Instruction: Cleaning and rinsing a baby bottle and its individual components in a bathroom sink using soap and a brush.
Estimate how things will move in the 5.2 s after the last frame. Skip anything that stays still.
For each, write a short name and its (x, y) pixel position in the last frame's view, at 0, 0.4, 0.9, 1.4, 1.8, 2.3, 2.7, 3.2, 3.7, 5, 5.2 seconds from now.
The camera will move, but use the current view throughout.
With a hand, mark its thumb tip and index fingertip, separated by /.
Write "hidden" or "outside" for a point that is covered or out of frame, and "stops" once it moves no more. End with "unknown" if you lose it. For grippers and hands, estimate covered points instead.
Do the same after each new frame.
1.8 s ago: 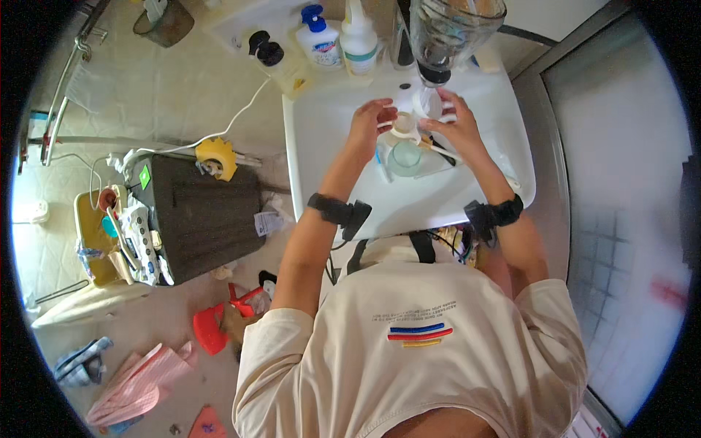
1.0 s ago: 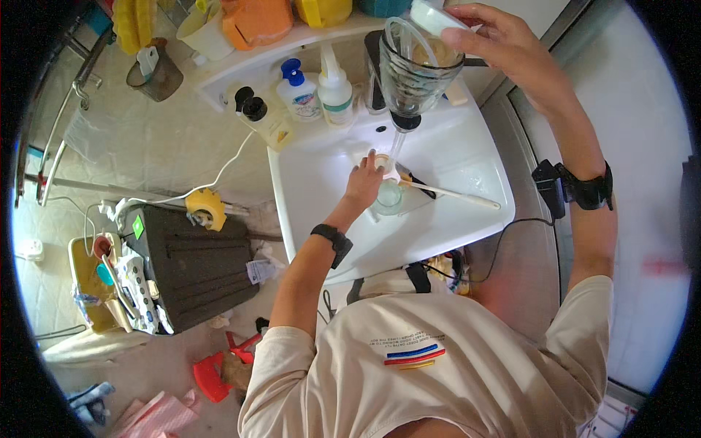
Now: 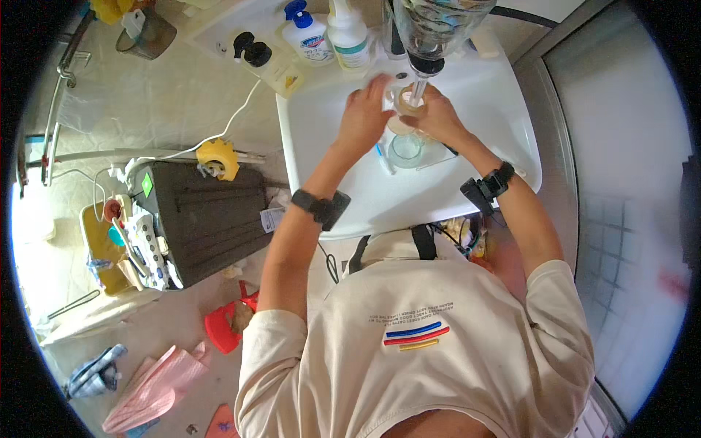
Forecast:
translucent baby bottle with white handles: (405, 109) (395, 114) (391, 111) (399, 99) (410, 100) (395, 98) (417, 115) (421, 113) (439, 102) (406, 108) (405, 111)
left hand: (389, 111)/(393, 87) (349, 113)/(332, 94) (356, 114)/(348, 107) (394, 101)/(381, 81) (402, 105)/(390, 84) (373, 89)/(370, 83) (423, 77)/(417, 82) (425, 81)/(418, 77) (423, 80)/(431, 89) (401, 96)/(391, 90) (406, 97)/(396, 99)
right hand: (403, 119)/(415, 90) (404, 108)/(413, 89) (404, 107)/(412, 90) (411, 83)/(395, 85) (410, 84)/(400, 88) (412, 79)/(410, 84) (437, 79)/(431, 91) (438, 86)/(436, 89) (461, 83)/(449, 89) (399, 80)/(409, 78) (400, 92)/(398, 86)

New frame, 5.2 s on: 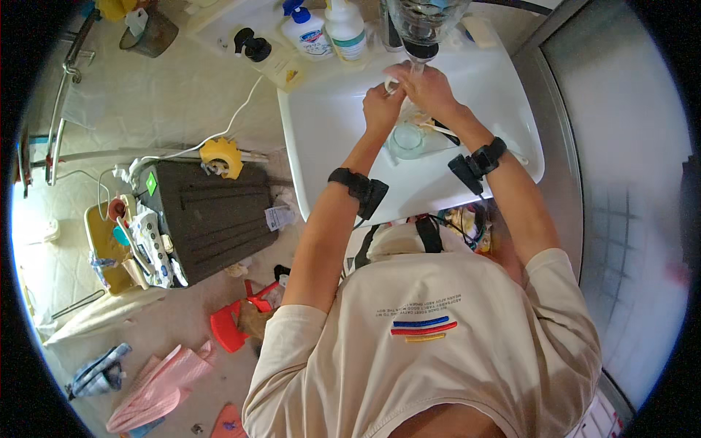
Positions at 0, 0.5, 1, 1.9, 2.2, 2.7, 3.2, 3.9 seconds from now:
translucent baby bottle with white handles: (404, 101) (402, 105) (395, 105) (385, 92) (374, 102) (373, 106) (405, 95) (406, 101)
left hand: (405, 87)/(395, 90) (377, 84)/(389, 89) (374, 78)/(378, 89) (353, 82)/(366, 90) (342, 96)/(355, 95) (343, 100)/(355, 99) (381, 86)/(391, 92) (360, 109)/(364, 108)
right hand: (398, 82)/(396, 76) (397, 71)/(399, 72) (401, 76)/(407, 77) (407, 116)/(412, 113) (406, 116)/(407, 111) (408, 119)/(409, 116) (418, 87)/(416, 80) (408, 106)/(416, 82)

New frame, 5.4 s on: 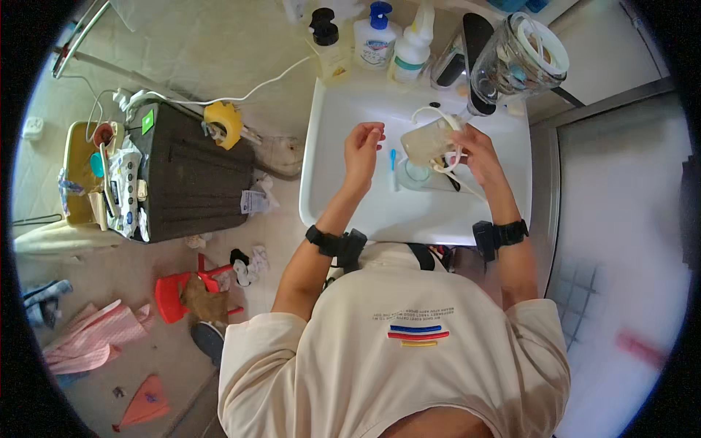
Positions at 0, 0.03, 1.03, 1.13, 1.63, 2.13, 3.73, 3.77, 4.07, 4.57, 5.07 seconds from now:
translucent baby bottle with white handles: (429, 140) (430, 138) (419, 125) (422, 123) (407, 125) (449, 144) (429, 125) (433, 125) (440, 128) (427, 134) (440, 142)
left hand: (377, 127)/(384, 125) (377, 128)/(384, 126) (405, 119)/(398, 121) (414, 121)/(399, 118) (399, 118)/(392, 118) (460, 128)/(456, 121) (415, 108)/(413, 119) (416, 109)/(416, 122) (417, 109)/(426, 122) (403, 121)/(413, 125) (414, 137)/(421, 134)
right hand: (450, 134)/(449, 121) (449, 133)/(448, 122) (445, 101)/(430, 100) (444, 105)/(432, 106) (433, 105)/(428, 110) (458, 127)/(460, 122) (447, 108)/(438, 118) (449, 108)/(442, 117) (469, 112)/(455, 120) (437, 142)/(450, 114) (445, 157)/(458, 125)

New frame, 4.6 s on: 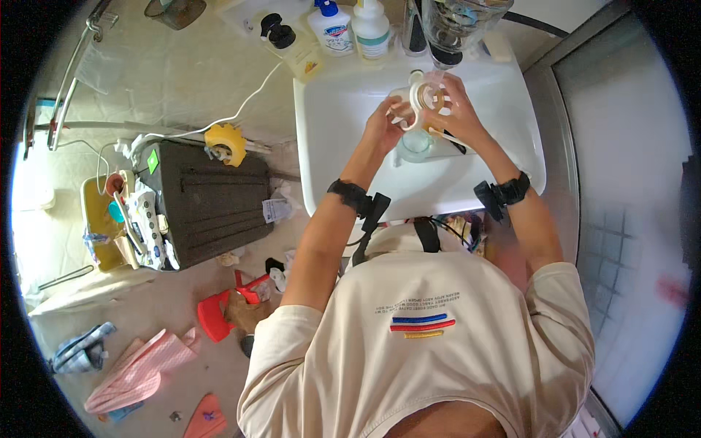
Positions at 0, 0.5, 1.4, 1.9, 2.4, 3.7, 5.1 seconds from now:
translucent baby bottle with white handles: (414, 106) (429, 110) (426, 110) (416, 108) (410, 100) (408, 119) (419, 86)
left hand: (388, 100)/(400, 101) (403, 112)/(411, 108) (359, 136)/(367, 131) (366, 132)/(373, 128) (361, 137)/(369, 132) (388, 120)/(390, 114) (341, 137)/(344, 131)
right hand: (423, 111)/(430, 80) (435, 124)/(442, 89) (424, 111)/(441, 91) (426, 106)/(434, 92) (442, 91)/(432, 89) (427, 106)/(423, 102) (421, 69)/(401, 89)

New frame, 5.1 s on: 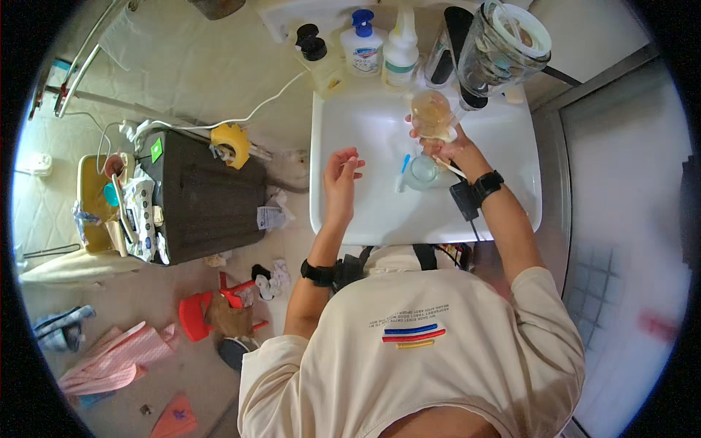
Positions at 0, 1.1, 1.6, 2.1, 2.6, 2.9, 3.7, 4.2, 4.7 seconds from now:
translucent baby bottle with white handles: (433, 117) (435, 138) (427, 154) (478, 171) (595, 37) (537, 10) (546, 21) (546, 32) (553, 40)
left hand: (354, 158)/(356, 152) (368, 158)/(372, 154) (364, 160)/(368, 156) (373, 155)/(377, 152) (401, 157)/(406, 155) (388, 159)/(393, 157) (390, 161)/(396, 159) unknown
right hand: (437, 101)/(415, 118) (437, 135)/(443, 119) (450, 128)/(438, 136) (493, 149)/(466, 150) unknown

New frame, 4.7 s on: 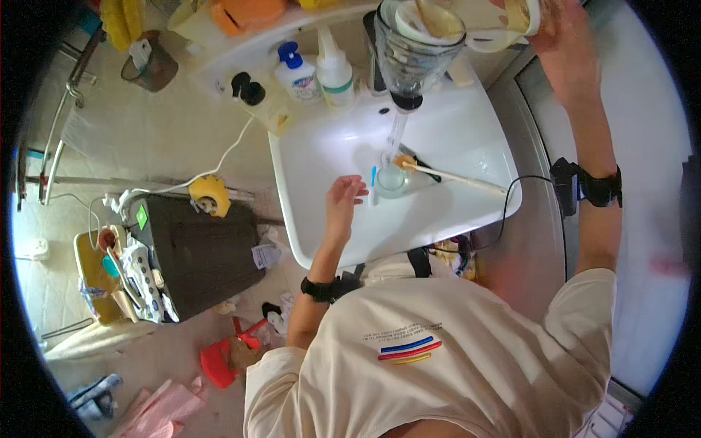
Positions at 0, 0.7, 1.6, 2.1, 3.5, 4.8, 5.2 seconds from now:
translucent baby bottle with white handles: (476, 13) (487, 39) stops
clear bottle cap: (391, 180) (388, 180) (387, 144) hidden (399, 125) stops
left hand: (356, 184)/(360, 181) (362, 182)/(364, 180) (375, 124)/(382, 127) (409, 144)/(415, 132) (408, 127)/(393, 111) (384, 118)/(398, 122) (371, 114)/(388, 111)
right hand: (567, 0)/outside (398, 194)/(391, 189) (377, 143)/(389, 148) (408, 124)/(393, 124) (403, 117)/(396, 118) (390, 155)/(384, 135) (389, 144)/(405, 119)

